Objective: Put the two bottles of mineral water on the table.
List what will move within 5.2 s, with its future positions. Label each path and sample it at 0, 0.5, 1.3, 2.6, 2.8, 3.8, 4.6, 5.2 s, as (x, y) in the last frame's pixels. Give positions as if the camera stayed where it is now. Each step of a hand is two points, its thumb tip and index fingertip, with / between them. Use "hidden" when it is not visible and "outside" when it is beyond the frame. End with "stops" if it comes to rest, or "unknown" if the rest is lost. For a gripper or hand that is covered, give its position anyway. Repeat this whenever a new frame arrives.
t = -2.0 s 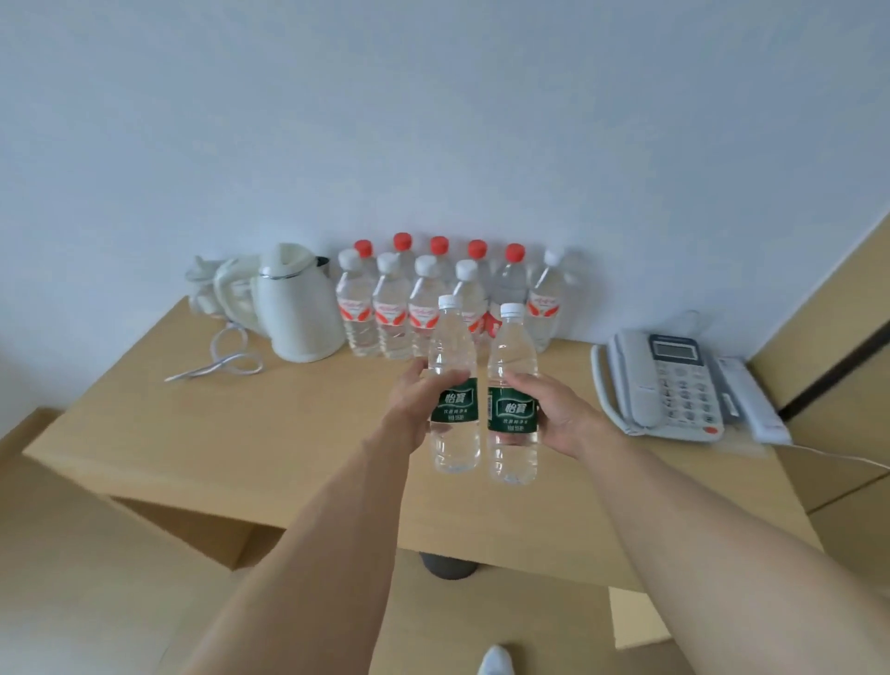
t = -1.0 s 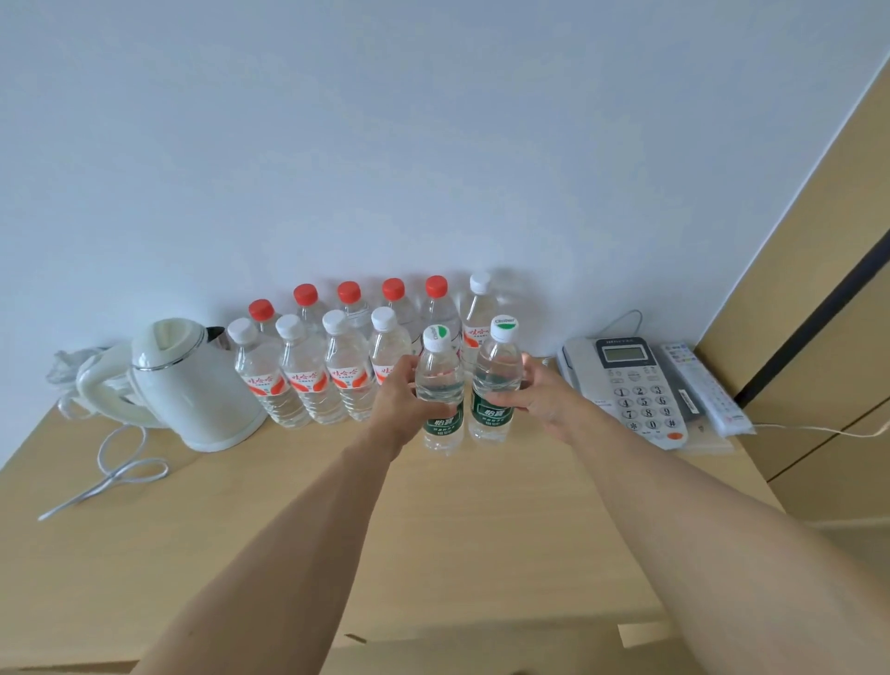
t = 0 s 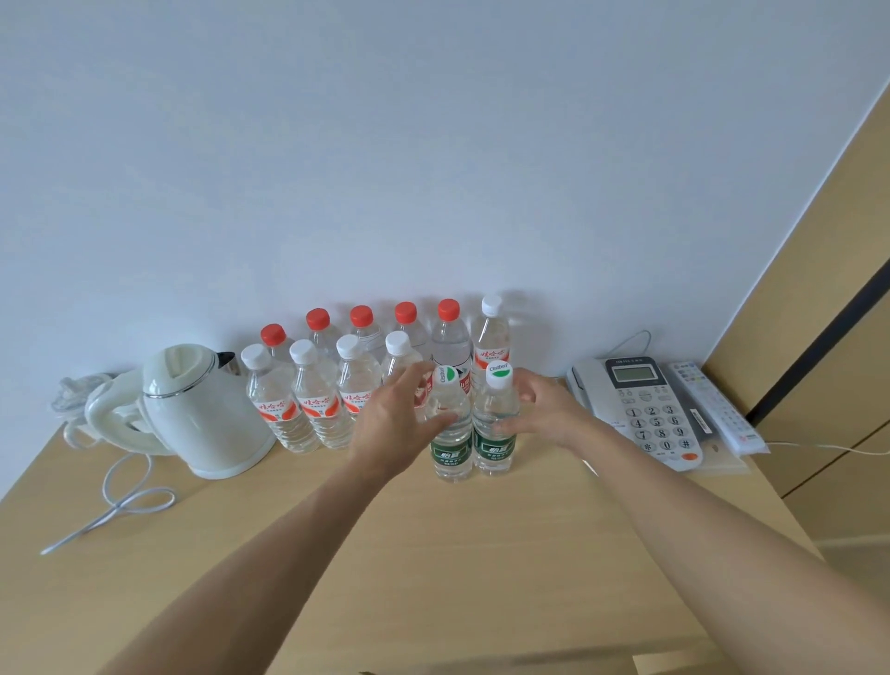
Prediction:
green-label water bottle: (451, 427) (450, 427) (450, 389) stops
green-label water bottle: (496, 420) (495, 423) (495, 421) (496, 421) (497, 420) (497, 420) (490, 384) (488, 381)
left hand: (456, 416)/(435, 366) (453, 398)/(451, 359) (453, 353)/(452, 325) (452, 352)/(449, 326) (453, 351)/(449, 326) (450, 351)/(450, 328) (450, 344)/(440, 319) (453, 343)/(442, 316)
right hand: (495, 433)/(494, 383) (487, 417)/(487, 381) (486, 417)/(491, 375) (487, 413)/(492, 372) (488, 413)/(493, 373) (487, 414)/(494, 373) (487, 376)/(498, 344) (486, 375)/(498, 336)

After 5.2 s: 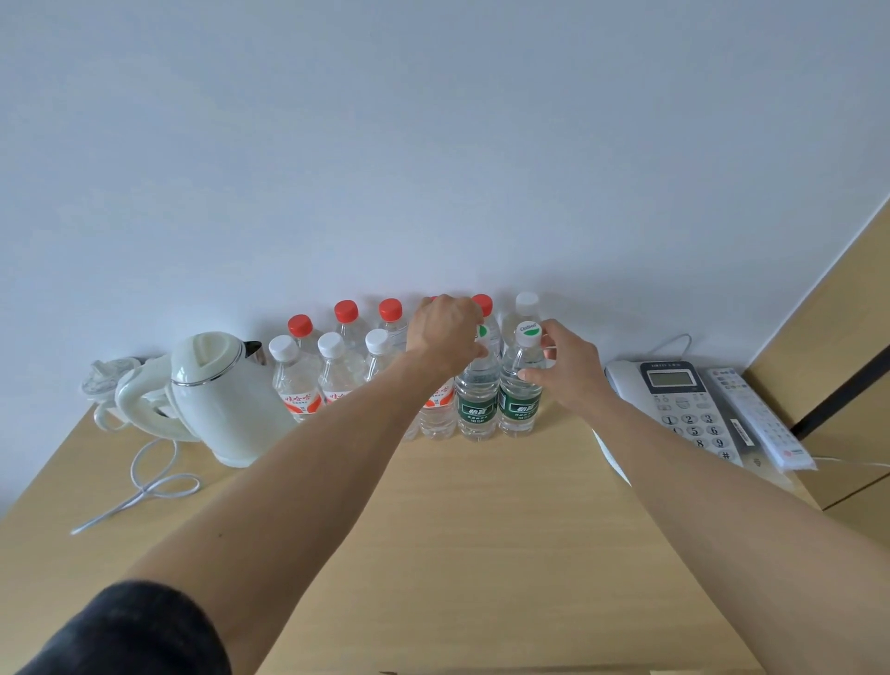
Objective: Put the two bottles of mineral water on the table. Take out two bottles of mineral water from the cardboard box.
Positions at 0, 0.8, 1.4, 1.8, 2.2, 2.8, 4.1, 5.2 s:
left hand: (485, 340)/(474, 312) (460, 283)/(449, 280) (528, 268)/(525, 252) (729, 340)/(724, 314) outside unknown
right hand: (519, 375)/(532, 335) (551, 357)/(543, 330) (612, 315)/(620, 308) (807, 389)/(816, 379) outside unknown

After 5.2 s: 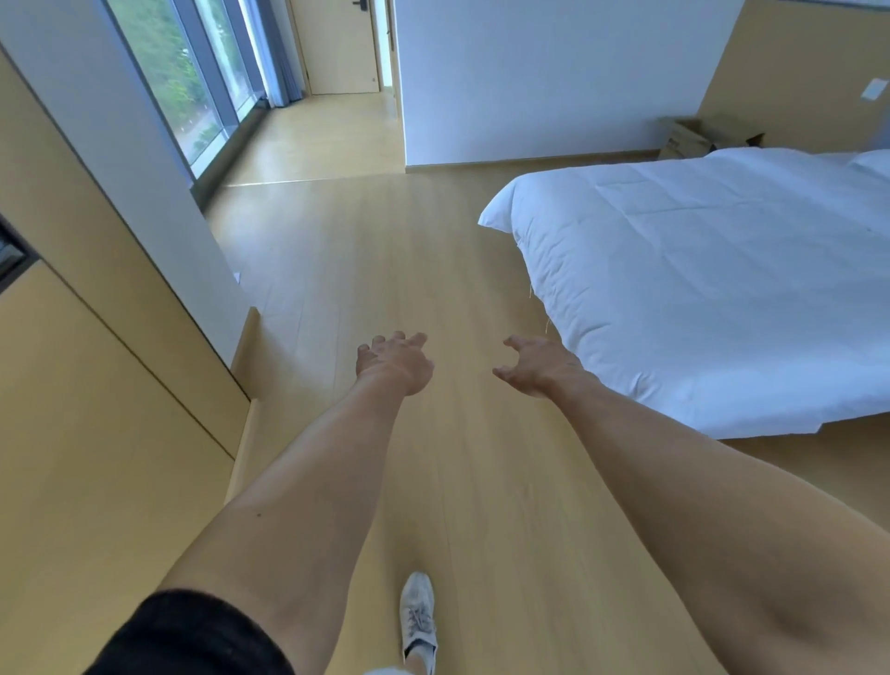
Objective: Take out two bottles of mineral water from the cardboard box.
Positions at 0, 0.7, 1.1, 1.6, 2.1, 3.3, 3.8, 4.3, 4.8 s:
left hand: (427, 357)/(419, 335) (393, 228)/(389, 219) (400, 186)/(395, 177) (416, 152)/(408, 146) (415, 118)/(412, 111) (430, 81)/(430, 77) (462, 75)/(467, 73) (487, 63)/(495, 63) (527, 61)/(535, 61)
right hand: (495, 365)/(506, 340) (438, 228)/(448, 219) (437, 187)/(445, 183) (438, 159)/(444, 148) (429, 120)/(437, 111) (439, 80)/(446, 79) (469, 78)/(477, 78) (497, 65)/(507, 65) (535, 63)/(545, 64)

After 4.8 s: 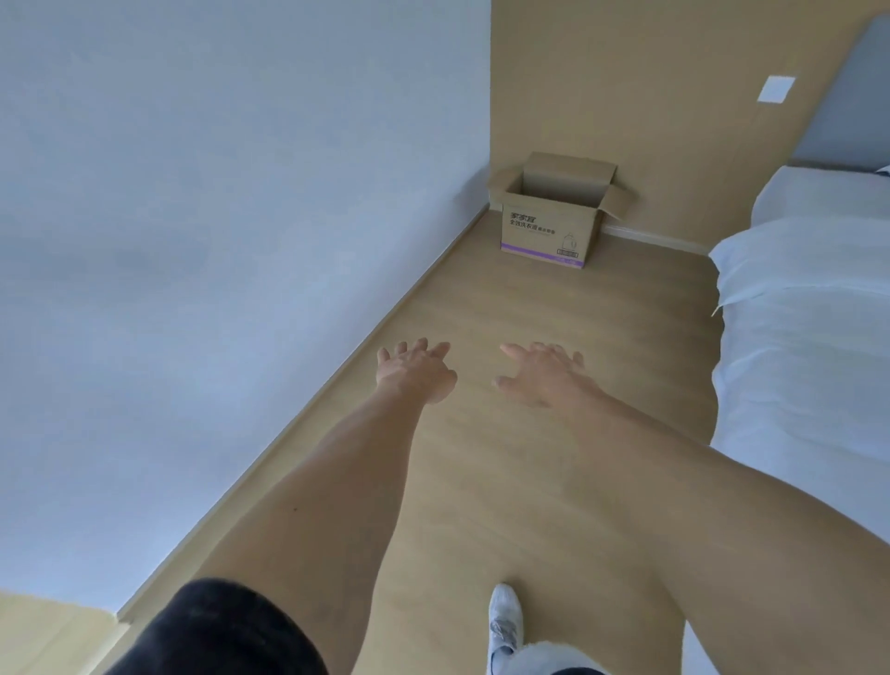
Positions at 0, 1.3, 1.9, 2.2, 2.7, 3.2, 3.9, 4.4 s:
left hand: (444, 368)/(444, 339) (507, 167)/(517, 156) (524, 130)/(527, 126) (537, 112)/(541, 108) (555, 105)/(557, 104) (557, 113)/(560, 116) (550, 165)/(551, 167) (550, 197)/(550, 197)
right hand: (496, 376)/(506, 345) (540, 169)/(554, 160) (545, 139)/(555, 134) (558, 125)/(565, 123) (568, 113)/(575, 113) (568, 119)/(578, 122) (566, 170)/(573, 174) (569, 201)/(578, 203)

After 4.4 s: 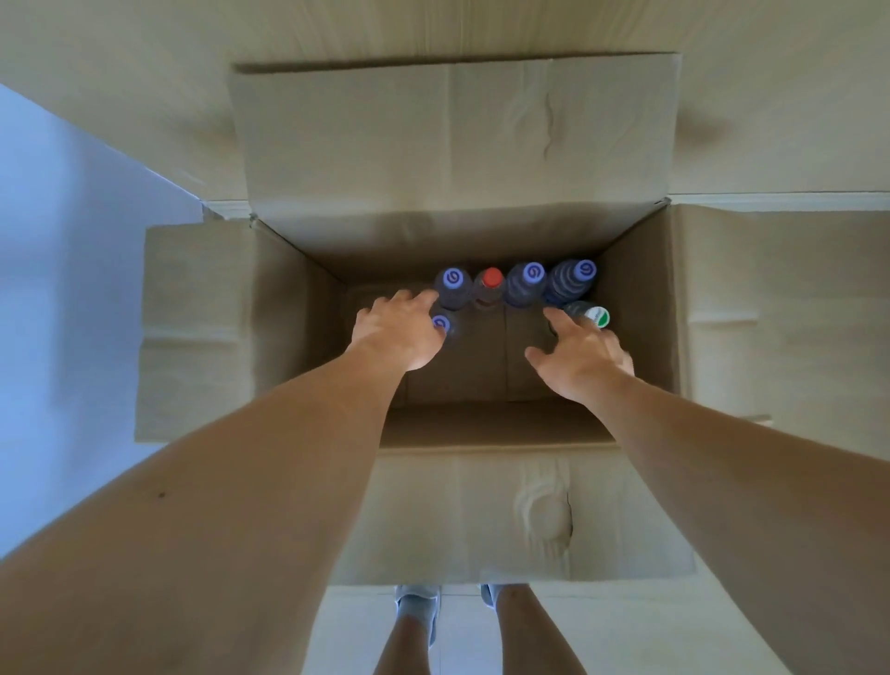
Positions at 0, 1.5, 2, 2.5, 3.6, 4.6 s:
purple-capped water bottle: (442, 328) (443, 333) (449, 331) (425, 320) hidden hidden
green-label water bottle: (588, 320) (523, 329) (530, 328) (528, 305) hidden hidden
left hand: (441, 323)/(432, 289) (439, 353)/(446, 305) (456, 352)/(453, 314) (433, 318)/(448, 285) unknown
right hand: (529, 343)/(551, 304) (518, 348)/(528, 308) (518, 334)/(522, 311) (541, 267)/(534, 257) unknown

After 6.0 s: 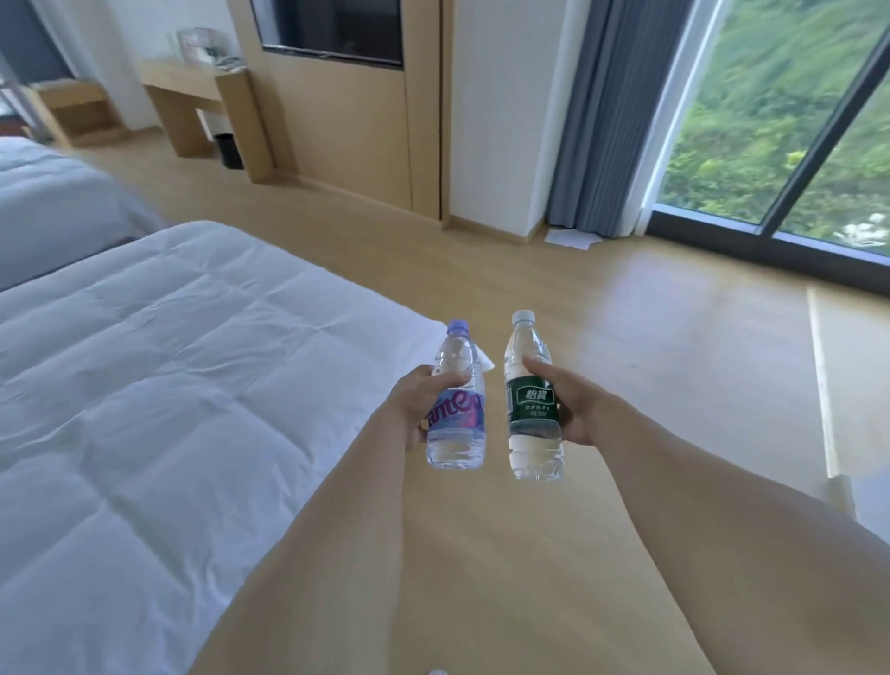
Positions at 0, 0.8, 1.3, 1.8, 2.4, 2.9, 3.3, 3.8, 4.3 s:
purple-capped water bottle: (456, 399) (546, 276) (575, 222) (531, 172) (488, 149) (454, 126) (400, 129) (341, 117) (300, 108)
green-label water bottle: (531, 401) (600, 283) (615, 230) (565, 176) (512, 150) (468, 129) (416, 126) (358, 115) (315, 108)
left hand: (469, 378)/(459, 380) (561, 262)/(547, 269) (591, 206)/(575, 217) (542, 158)/(531, 168) (495, 137)/(485, 147) (460, 114)/(450, 125) (403, 120)/(396, 127) (344, 107)/(338, 116) (300, 98)/(295, 108)
right hand: (517, 361)/(512, 389) (592, 254)/(588, 278) (608, 204)/(604, 228) (558, 156)/(556, 176) (505, 133)/(504, 150) (460, 115)/(460, 131) (407, 114)/(408, 129) (348, 102)/(349, 115) (305, 95)/(308, 110)

